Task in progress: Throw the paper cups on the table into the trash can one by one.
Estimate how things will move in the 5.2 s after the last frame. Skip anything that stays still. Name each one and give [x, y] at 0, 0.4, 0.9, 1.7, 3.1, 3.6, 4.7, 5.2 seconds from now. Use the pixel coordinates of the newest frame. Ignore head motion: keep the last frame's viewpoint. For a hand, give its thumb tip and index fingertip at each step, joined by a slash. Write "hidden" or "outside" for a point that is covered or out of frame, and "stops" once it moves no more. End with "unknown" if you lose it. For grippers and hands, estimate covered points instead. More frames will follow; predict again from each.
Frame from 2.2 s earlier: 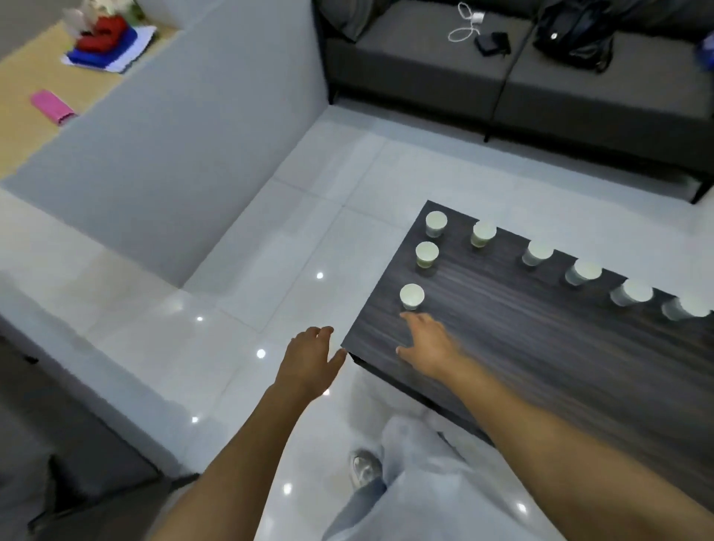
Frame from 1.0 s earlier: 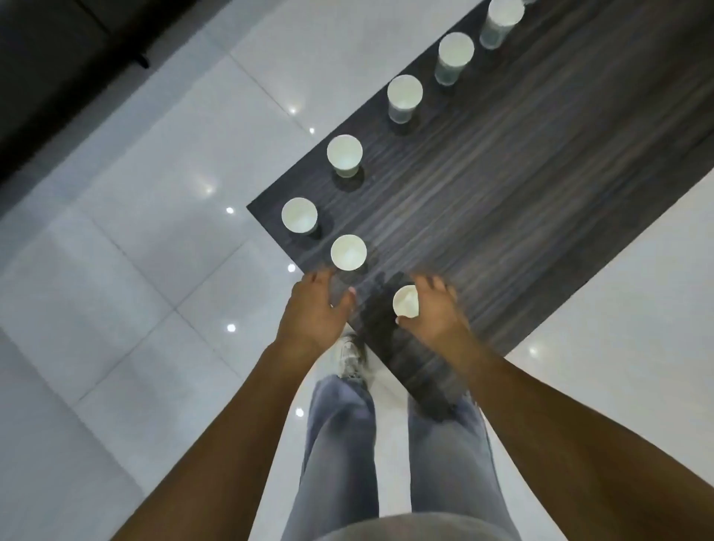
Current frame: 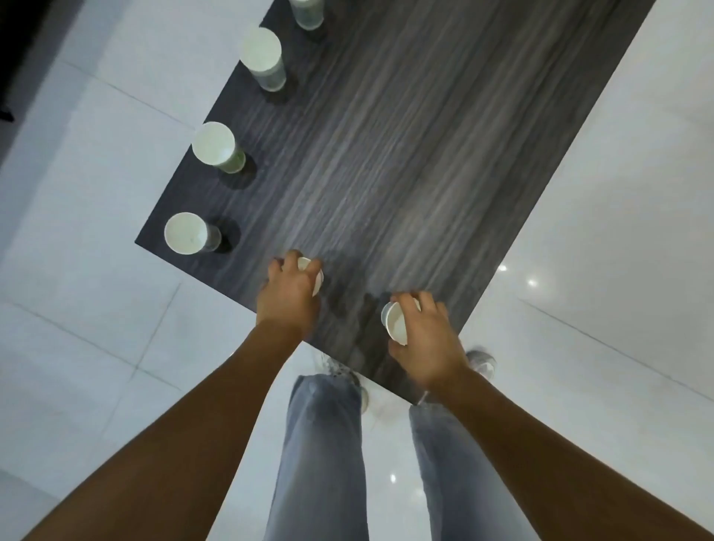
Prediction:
white paper cup: [396, 321] [668, 347] outside outside outside outside outside outside
white paper cup: [310, 276] [599, 311] outside outside outside outside outside outside
left hand: [316, 296]/[317, 260] [601, 347]/[619, 298] outside outside outside outside outside outside
right hand: [388, 334]/[393, 291] [673, 374]/[687, 309] outside outside outside outside outside outside

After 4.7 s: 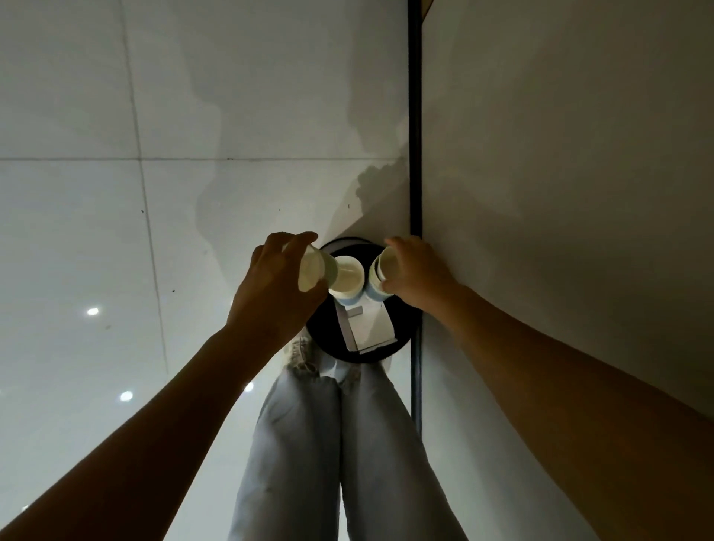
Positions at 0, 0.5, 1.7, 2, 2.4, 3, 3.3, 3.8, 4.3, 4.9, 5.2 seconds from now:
white paper cup: [317, 269] [357, 273] hidden hidden hidden hidden hidden hidden hidden hidden hidden
left hand: [327, 284]/[312, 232] [361, 281]/[356, 238] unknown

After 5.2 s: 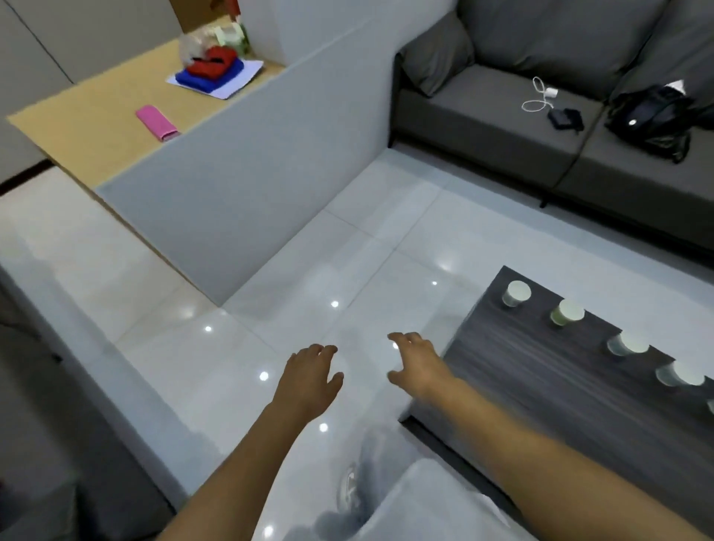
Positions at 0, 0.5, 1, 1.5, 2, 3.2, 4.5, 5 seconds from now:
white paper cup: [515, 293] [515, 293] [515, 293] [515, 293] [515, 293] [518, 293] [345, 413] outside
white and green paper cup: [567, 312] [567, 312] [567, 312] [567, 312] [567, 312] [566, 312] [407, 426] outside
left hand: [341, 367]/[334, 342] [379, 226]/[379, 215] [460, 186]/[467, 181] [526, 169]/[538, 173] [604, 195]/[616, 202] [559, 299]/[567, 321] [407, 410]/[402, 450] outside
right hand: [390, 370]/[390, 331] [399, 249]/[410, 231] [473, 221]/[494, 218] [511, 219]/[533, 231] [571, 239]/[593, 256] [521, 283]/[524, 304] [353, 398]/[341, 449] outside

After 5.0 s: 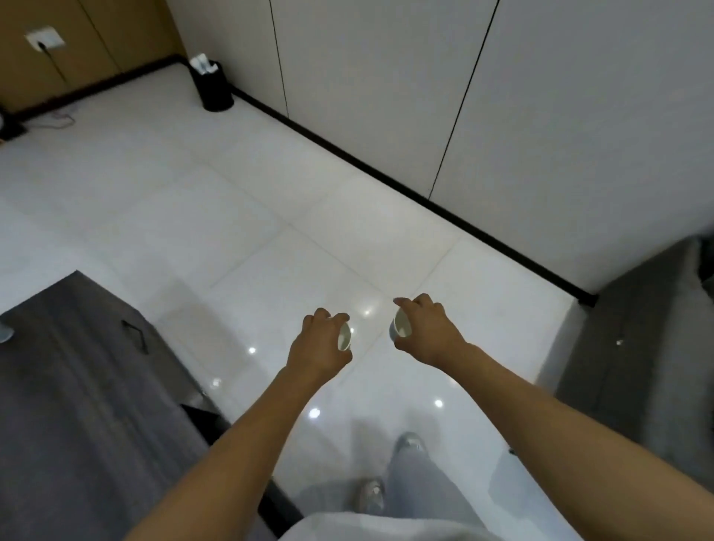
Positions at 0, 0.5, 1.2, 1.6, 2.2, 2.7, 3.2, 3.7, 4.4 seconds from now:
white paper cup: [400, 326] [341, 142] [252, 24] outside outside outside outside [184, 21] [200, 58]
white and green paper cup: [343, 336] [298, 151] [216, 21] outside outside outside outside [166, 17] [184, 49]
left hand: [349, 346]/[346, 312] [303, 151]/[297, 136] [221, 20]/[213, 9] outside outside outside outside [168, 15]/[161, 17] [186, 47]/[180, 50]
right hand: [396, 337]/[397, 296] [339, 149]/[335, 127] [251, 30]/[248, 16] outside outside outside outside [183, 22]/[183, 21] [199, 59]/[196, 59]

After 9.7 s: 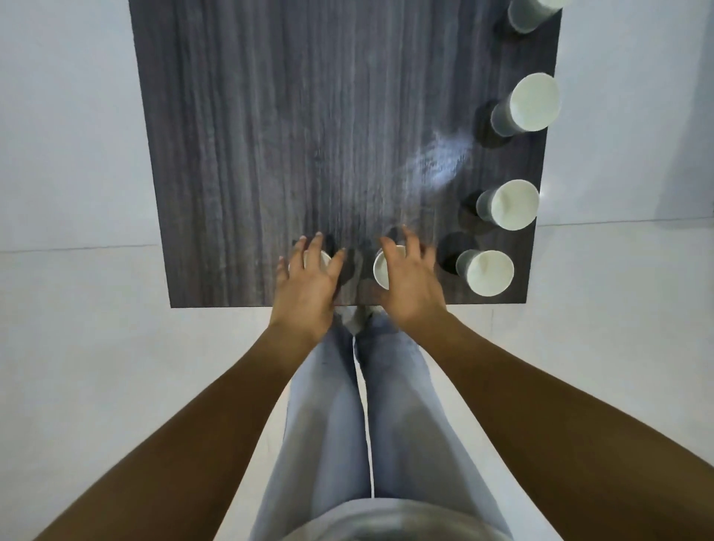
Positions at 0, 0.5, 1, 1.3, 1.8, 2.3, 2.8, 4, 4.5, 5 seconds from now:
white paper cup: [322, 264] [241, 288] outside outside outside outside outside outside outside outside
white paper cup: [388, 268] [357, 248] outside outside outside outside outside outside outside outside
left hand: [328, 289]/[338, 240] [250, 312]/[235, 253] outside outside outside outside outside outside outside outside
right hand: [378, 286]/[382, 238] [353, 275]/[330, 203] outside outside outside outside outside outside outside outside

